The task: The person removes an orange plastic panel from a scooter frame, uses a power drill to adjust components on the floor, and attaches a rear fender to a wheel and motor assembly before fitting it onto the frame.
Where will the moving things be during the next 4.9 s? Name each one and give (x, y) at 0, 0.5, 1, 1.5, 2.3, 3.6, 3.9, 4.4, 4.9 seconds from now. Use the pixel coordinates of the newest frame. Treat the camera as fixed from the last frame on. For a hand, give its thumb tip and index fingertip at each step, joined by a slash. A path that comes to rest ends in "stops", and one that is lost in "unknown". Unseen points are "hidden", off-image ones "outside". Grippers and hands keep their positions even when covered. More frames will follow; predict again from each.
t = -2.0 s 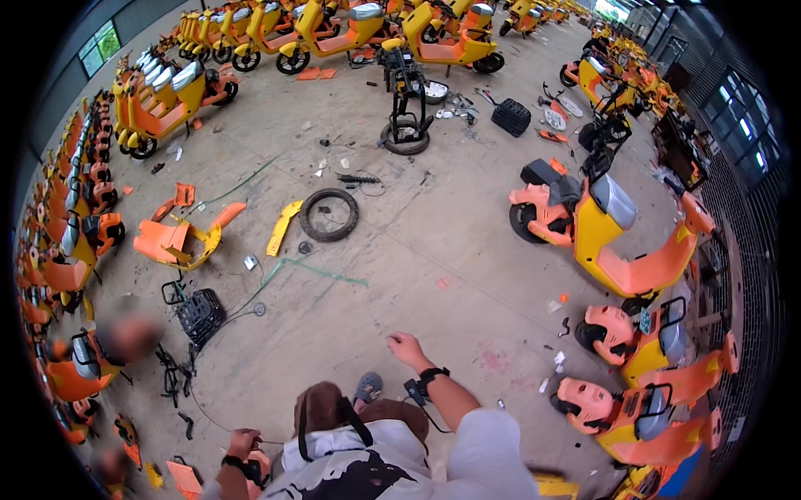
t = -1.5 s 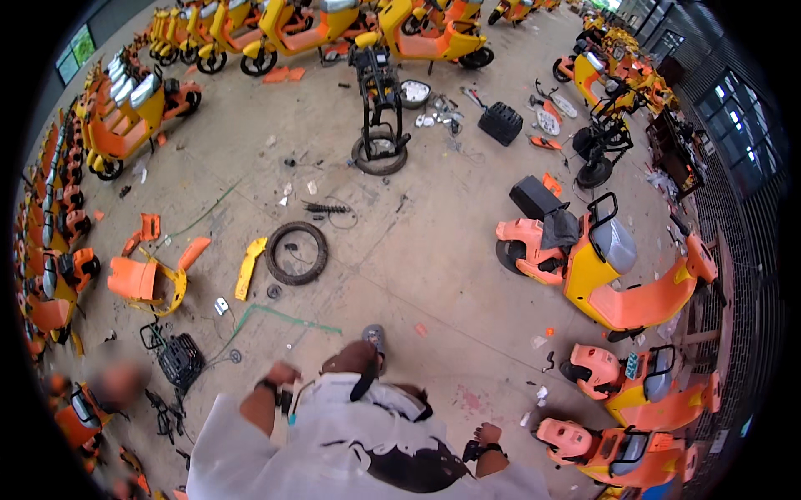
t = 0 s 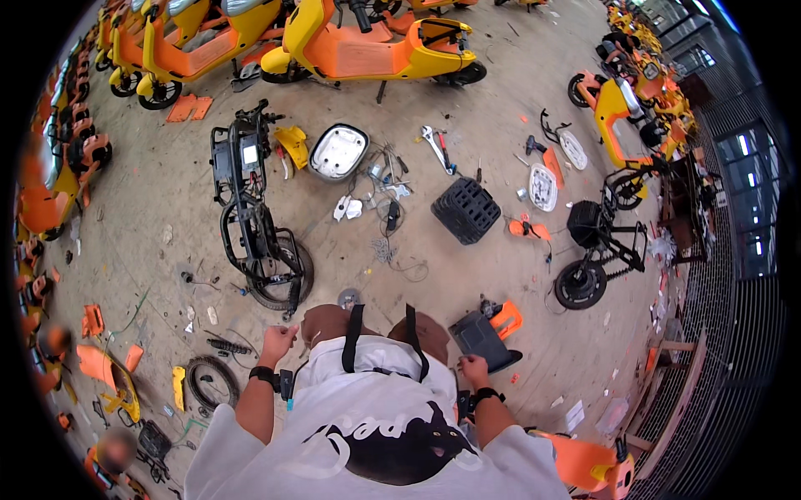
dark metal ring wrench: hidden hidden (406, 182) (424, 193) (340, 285) hidden hidden hidden hidden
small hex key: hidden hidden hidden hidden (442, 400) outside hidden hidden hidden
left hand: (297, 327)/(293, 340) (363, 357)/(371, 370) (468, 357)/(470, 362) (468, 339)/(471, 344) (439, 397)/(442, 394) outside unknown
right hand: (462, 359)/(460, 360) (452, 203)/(456, 207) (416, 189)/(420, 188) (430, 198)/(435, 196) (351, 282)/(357, 280) unknown

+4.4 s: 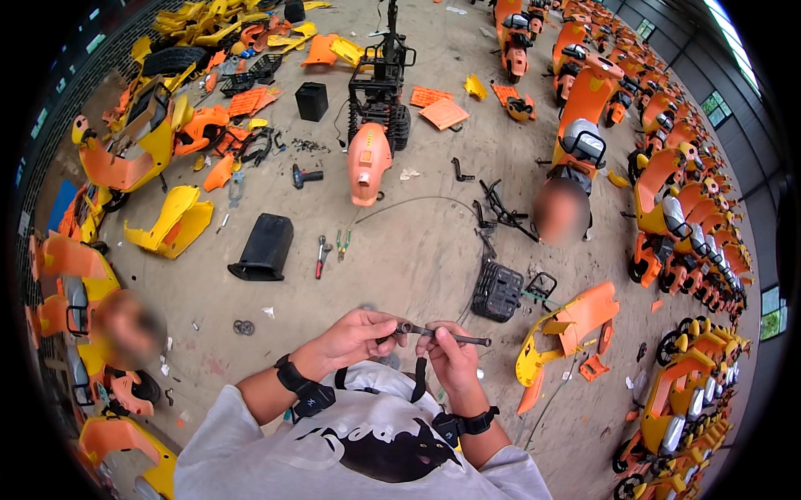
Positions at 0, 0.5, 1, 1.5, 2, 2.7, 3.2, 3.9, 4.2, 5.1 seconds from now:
dark metal ring wrench: (446, 335) (468, 181) (446, 132) (433, 160) (410, 167) (396, 160) (390, 164) (386, 167) stops
small hex key: (388, 335) (438, 176) (434, 135) (421, 167) (402, 172) hidden hidden hidden hidden hidden
left hand: (390, 323)/(408, 326) (437, 166)/(450, 174) (431, 128)/(438, 134) (420, 165)/(421, 168) (399, 171)/(402, 177) (375, 164)/(380, 172) (371, 165)/(376, 170) (379, 165)/(381, 165) stops
right hand: (441, 332)/(428, 328) (470, 180)/(459, 180) (455, 137)/(452, 139) (438, 160)/(437, 160) (410, 171)/(407, 169) (394, 162)/(391, 163) (386, 167)/(383, 165) (384, 170)/(381, 169) stops

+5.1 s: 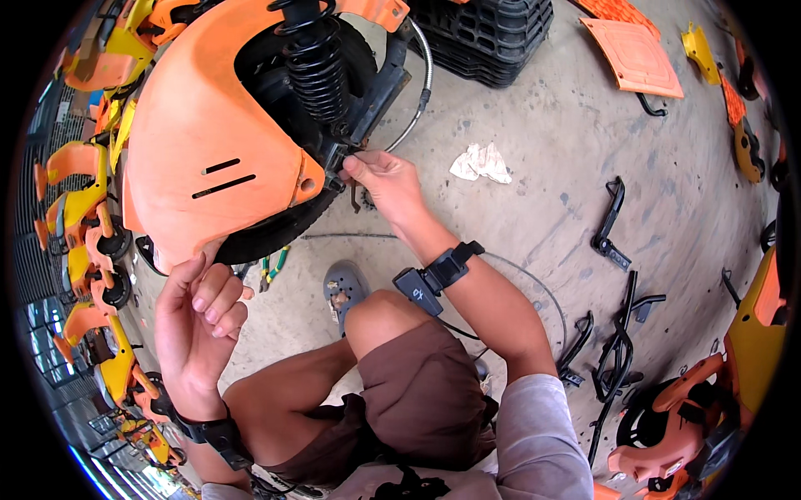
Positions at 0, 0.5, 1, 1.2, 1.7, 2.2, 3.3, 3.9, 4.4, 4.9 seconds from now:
dark metal ring wrench: (353, 190) (359, 206) (358, 211) (375, 210) (387, 188) (373, 177) (375, 171) stops
orange rear fender: (210, 140) (197, 155) (190, 154) (192, 154) (192, 152) (200, 153) stops
left hand: (194, 256)/(206, 250) (204, 259)/(209, 251) (205, 254)/(204, 263) (206, 253)/(207, 258) (207, 252)/(213, 249) (196, 253)/(219, 230) (196, 257)/(214, 237) (195, 258)/(212, 241) (197, 256)/(212, 239) (197, 257)/(220, 232)
right hand: (345, 159)/(346, 163) (356, 159)/(354, 179) (357, 161)/(353, 174) (356, 165)/(354, 168) (367, 161)/(368, 155) (352, 166)/(361, 162) (352, 164)/(363, 158) (353, 164)/(362, 155) (351, 161)/(364, 160) (352, 158)/(361, 171)

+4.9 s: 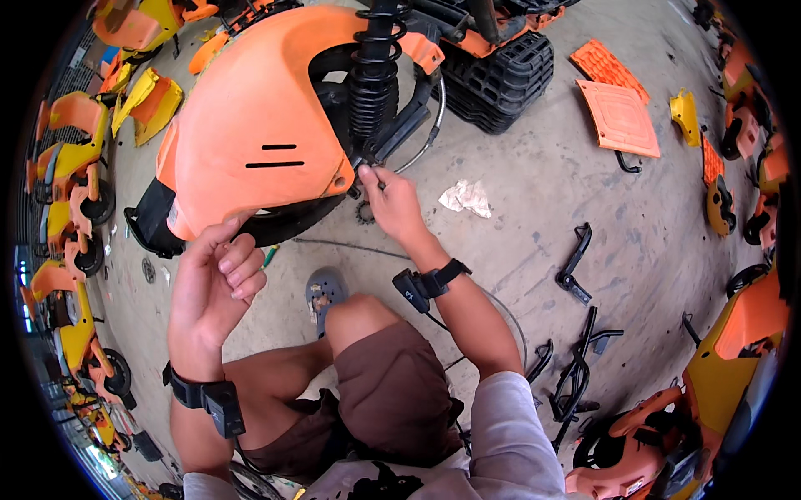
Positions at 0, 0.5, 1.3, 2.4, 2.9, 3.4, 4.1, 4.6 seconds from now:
left hand: (230, 223)/(255, 206) (229, 223)/(254, 205) (226, 223)/(252, 204) (194, 218)/(237, 199) (195, 216)/(240, 200) (195, 218)/(241, 204) (199, 218)/(244, 203) (208, 223)/(249, 203)
right hand: (365, 171)/(369, 184) (362, 176)/(366, 191) (367, 171)/(372, 176) (365, 176)/(371, 166) (362, 172)/(367, 166) (363, 174)/(367, 171) (362, 174)/(370, 165) (359, 177)/(371, 184)

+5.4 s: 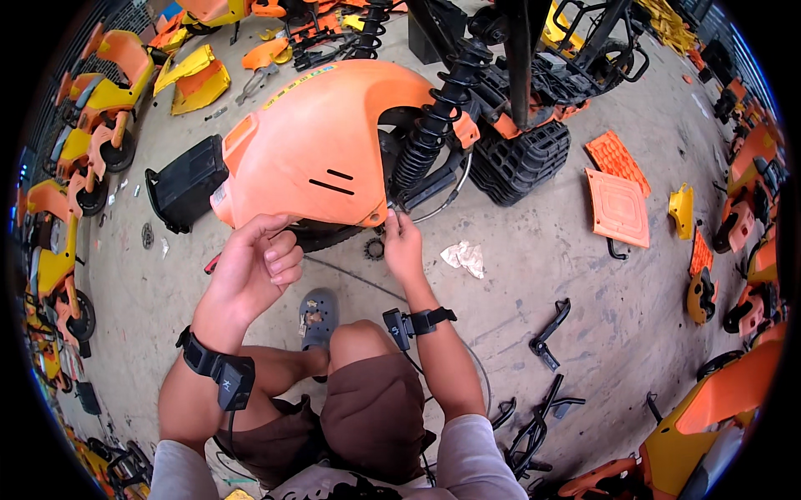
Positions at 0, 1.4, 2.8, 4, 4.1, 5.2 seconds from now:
dark metal ring wrench: (397, 219) (394, 224) (415, 289) (411, 228) (410, 227) (403, 222)
left hand: (280, 218)/(289, 221) (272, 218)/(283, 222) (338, 276)/(343, 271) (323, 205)/(327, 221) (321, 205)/(326, 220) (312, 206)/(306, 234)
right hand: (388, 213)/(385, 226) (390, 214)/(390, 223) (452, 228)/(426, 229) (418, 234)/(418, 239) (416, 232)/(416, 238) (403, 225)/(402, 225)

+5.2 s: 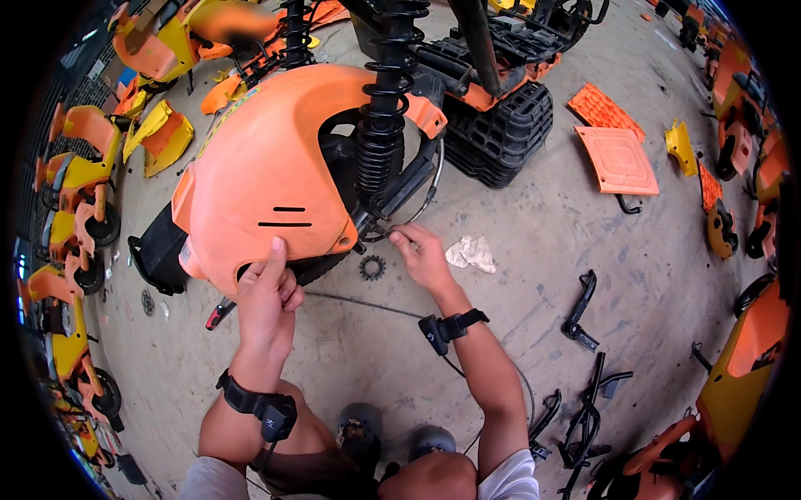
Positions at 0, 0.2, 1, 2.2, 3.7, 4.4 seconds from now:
dark metal ring wrench: (393, 231) (375, 255) (437, 240) (402, 241) (402, 239) (374, 260)
orange rear fender: (265, 175) (267, 173) (261, 183) (271, 189) (267, 184) (267, 193)
left hand: (276, 238)/(277, 272) (277, 237)/(278, 270) (290, 239)/(293, 261) (291, 248)/(300, 282) (294, 256)/(295, 284) (293, 258)/(299, 287)
right hand: (393, 234)/(393, 235) (375, 250)/(367, 263) (427, 241)/(445, 256) (400, 243)/(408, 241) (393, 245)/(411, 241) (385, 252)/(364, 287)

